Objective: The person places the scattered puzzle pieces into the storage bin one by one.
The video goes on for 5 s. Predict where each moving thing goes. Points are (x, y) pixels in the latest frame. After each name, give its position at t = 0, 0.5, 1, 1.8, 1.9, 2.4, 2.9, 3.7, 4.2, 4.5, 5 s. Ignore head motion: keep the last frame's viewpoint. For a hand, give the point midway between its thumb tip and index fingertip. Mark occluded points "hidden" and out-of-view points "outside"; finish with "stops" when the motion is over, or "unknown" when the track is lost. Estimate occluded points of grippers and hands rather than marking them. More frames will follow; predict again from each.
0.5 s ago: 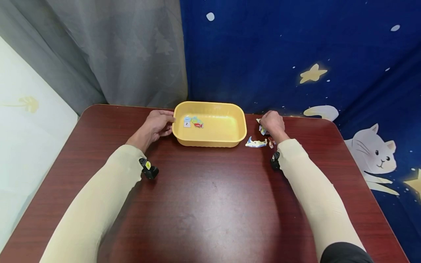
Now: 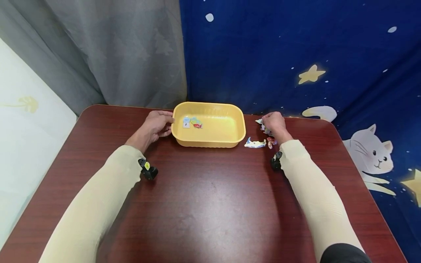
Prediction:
blue and yellow puzzle piece: (263, 126) (264, 126) (266, 125) (260, 119) (259, 118) (251, 112) (240, 110) (225, 115) (218, 116) (212, 119) (209, 122)
right hand: (260, 120) (262, 122) (262, 122) (257, 116) (256, 114) (249, 110) (241, 109) (224, 113) (217, 115) (212, 118) (209, 120)

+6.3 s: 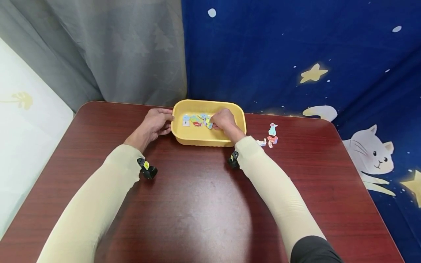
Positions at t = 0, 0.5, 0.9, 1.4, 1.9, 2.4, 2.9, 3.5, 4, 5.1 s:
right hand: (209, 122) (209, 122) (210, 123) (214, 120) (210, 120) (214, 113) (228, 102) (249, 101) (264, 110) (273, 131)

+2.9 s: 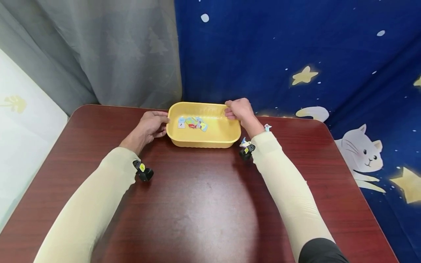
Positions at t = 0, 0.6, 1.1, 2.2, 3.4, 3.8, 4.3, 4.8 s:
right hand: (222, 104) (243, 103) (258, 111) (267, 132) (265, 139) (265, 139) (264, 139) (266, 135)

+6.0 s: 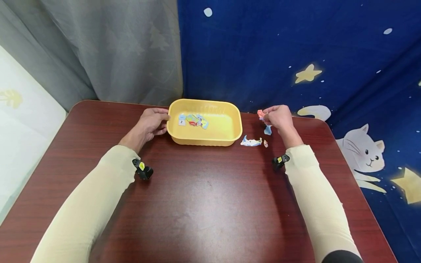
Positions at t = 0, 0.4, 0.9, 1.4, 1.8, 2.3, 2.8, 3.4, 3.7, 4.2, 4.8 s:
red and purple puzzle piece: (262, 115) (254, 110) (246, 107) (234, 106) (227, 107) (218, 111) (213, 114) (210, 117) stops
right hand: (261, 116) (255, 110) (246, 104) (234, 101) (226, 103) (217, 107) (212, 111) (210, 114) stops

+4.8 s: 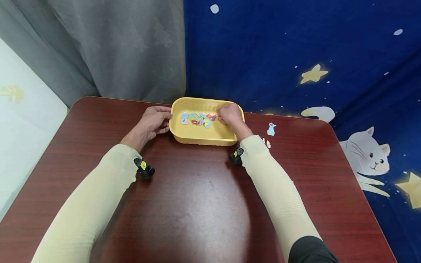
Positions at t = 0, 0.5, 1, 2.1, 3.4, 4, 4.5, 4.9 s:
right hand: (215, 114) (224, 104) (237, 99) (268, 112) (269, 129) (270, 129) (270, 127) (270, 121)

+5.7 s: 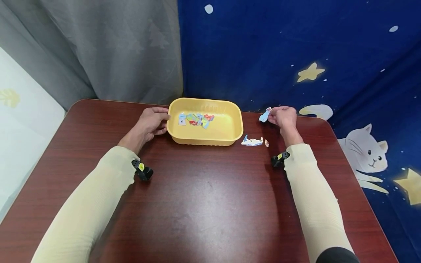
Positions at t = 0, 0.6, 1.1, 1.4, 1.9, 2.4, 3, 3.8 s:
light blue figure puzzle piece: (265, 115) (260, 109) (252, 107) (246, 107) (236, 109) (224, 112) (216, 118) (214, 121)
right hand: (268, 112) (264, 105) (255, 103) (248, 102) (238, 104) (226, 106) (217, 111) (218, 118)

